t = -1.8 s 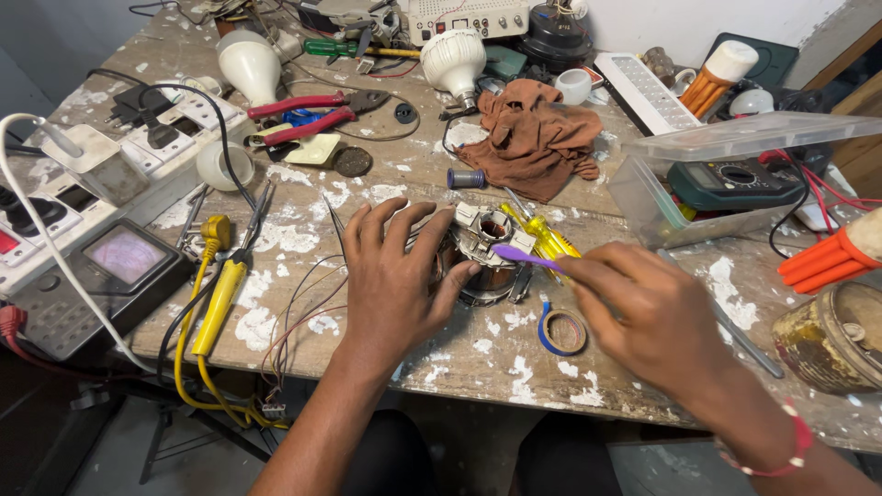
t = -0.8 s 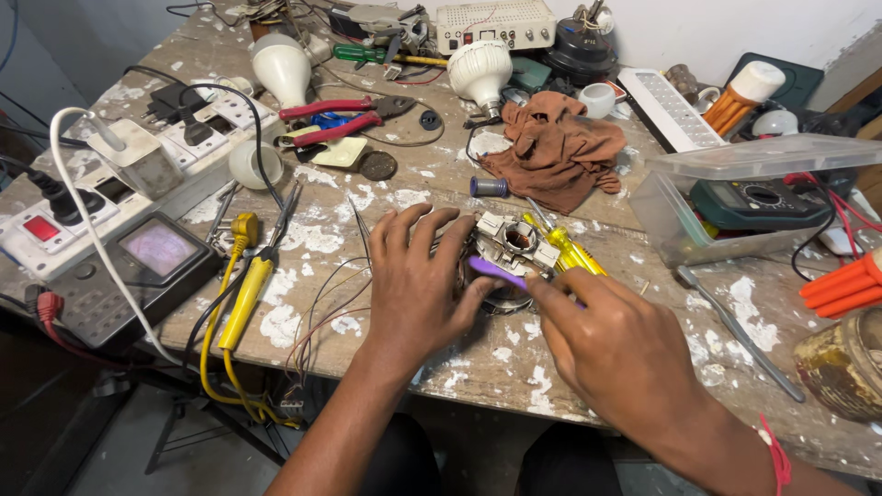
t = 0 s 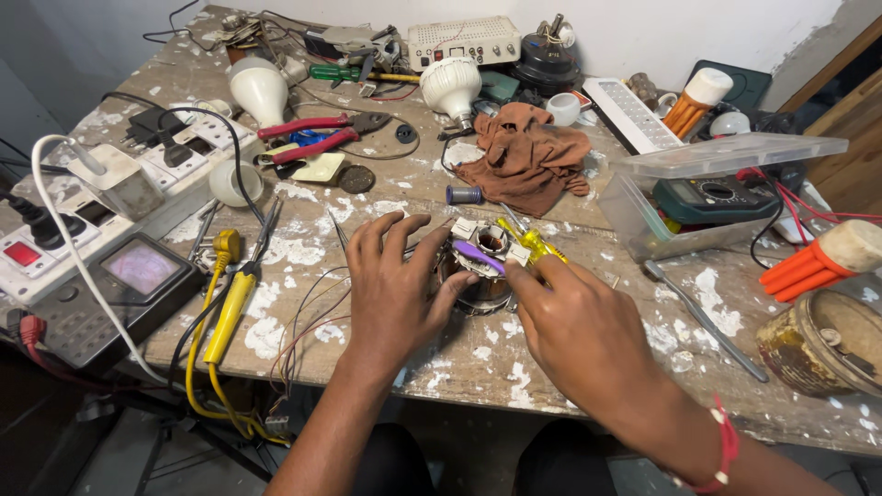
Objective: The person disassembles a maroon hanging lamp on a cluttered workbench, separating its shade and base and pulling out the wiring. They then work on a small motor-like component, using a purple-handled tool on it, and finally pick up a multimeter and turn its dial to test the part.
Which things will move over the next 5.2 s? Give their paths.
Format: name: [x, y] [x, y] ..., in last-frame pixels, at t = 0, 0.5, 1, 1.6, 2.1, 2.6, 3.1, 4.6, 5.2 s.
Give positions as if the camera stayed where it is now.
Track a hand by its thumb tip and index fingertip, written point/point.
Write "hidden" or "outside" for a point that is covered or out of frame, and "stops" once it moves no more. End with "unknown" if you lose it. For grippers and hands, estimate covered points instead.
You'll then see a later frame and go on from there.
purple toothbrush: [502, 267] [497, 260] [500, 267] [512, 277] [511, 285] [544, 298] [555, 286] [522, 314] [494, 302]
left hand: [471, 277]/[444, 225] [472, 275]/[442, 225] [474, 278]/[447, 227] [474, 281]/[446, 230] [475, 279]/[445, 231] [476, 281]/[444, 233] [475, 283]/[445, 237] [429, 263]/[432, 236] [440, 266]/[435, 246]
right hand: [522, 303]/[511, 271] [516, 295]/[504, 259] [521, 297]/[511, 266] [534, 307]/[522, 278] [531, 322]/[524, 288] [565, 326]/[556, 299] [579, 312]/[567, 290] [547, 342]/[532, 316] [519, 327]/[507, 304]

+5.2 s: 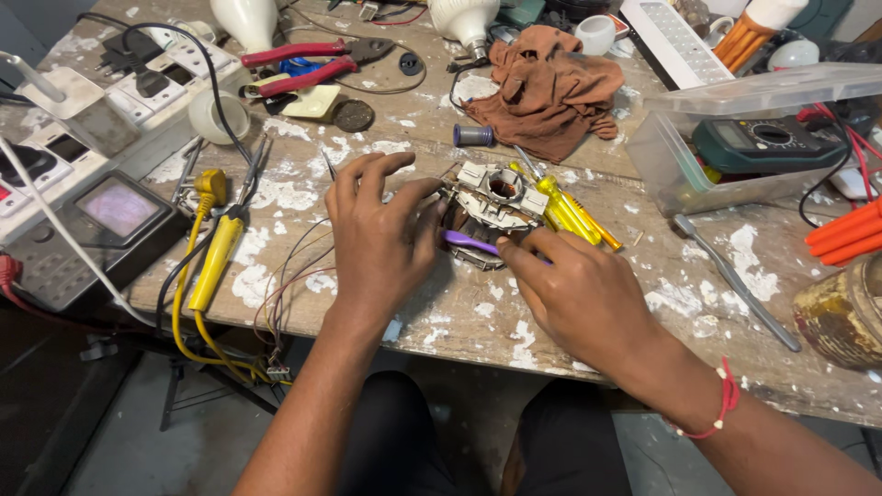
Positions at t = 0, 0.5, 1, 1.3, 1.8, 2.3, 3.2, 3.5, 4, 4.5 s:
purple toothbrush: [496, 251] [516, 264] [553, 275] [543, 269] [530, 277] [516, 247] [483, 261] [500, 282] [657, 294] [688, 306]
small motor with white plastic top: [493, 211] [495, 213] [494, 213] [495, 214] [493, 215] [496, 213] [497, 212] [497, 214] [529, 218] [529, 218]
left hand: [439, 210]/[433, 188] [442, 212]/[435, 189] [444, 213]/[436, 191] [444, 213]/[436, 191] [440, 218]/[436, 191] [441, 218]/[438, 191] [429, 218]/[439, 190] [426, 219]/[436, 183] [450, 234]/[468, 184] [772, 160]/[801, 124]
right hand: [521, 279]/[510, 253] [540, 291]/[529, 264] [581, 304]/[568, 280] [564, 294]/[555, 271] [552, 298]/[541, 275] [537, 281]/[523, 253] [520, 301]/[496, 253] [522, 309]/[512, 278] [661, 308]/[660, 290] [810, 156]/[786, 125]

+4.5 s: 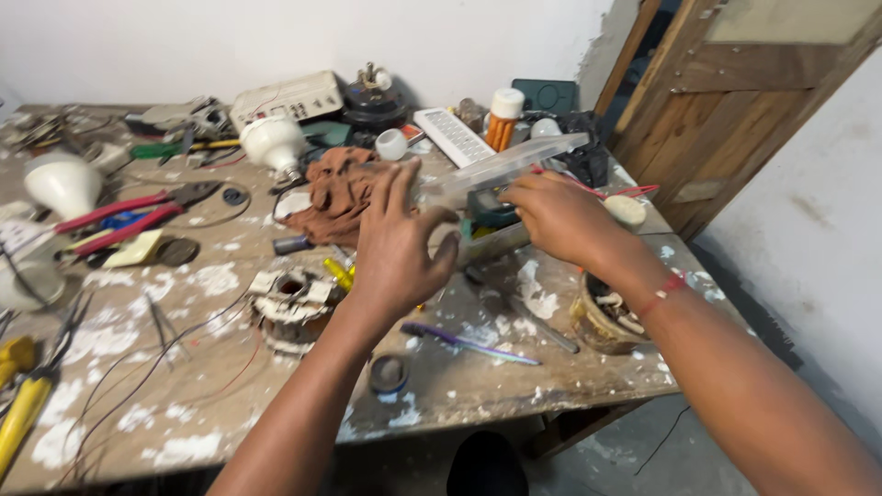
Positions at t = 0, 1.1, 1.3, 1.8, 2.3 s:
clear plastic box with hinged lid: [493, 197] [479, 173] [476, 169] [514, 195] [565, 250]
dark green multimeter with leads: [493, 205] [501, 192] [502, 186] [590, 12] outside
left hand: [457, 224]/[458, 199] [483, 106]/[467, 96] [481, 93]/[465, 83] [516, 186]/[512, 156] [757, 22]/outside
right hand: [509, 210]/[490, 192] [507, 227]/[463, 166] [522, 221]/[473, 157] [584, 85]/outside [557, 65]/outside

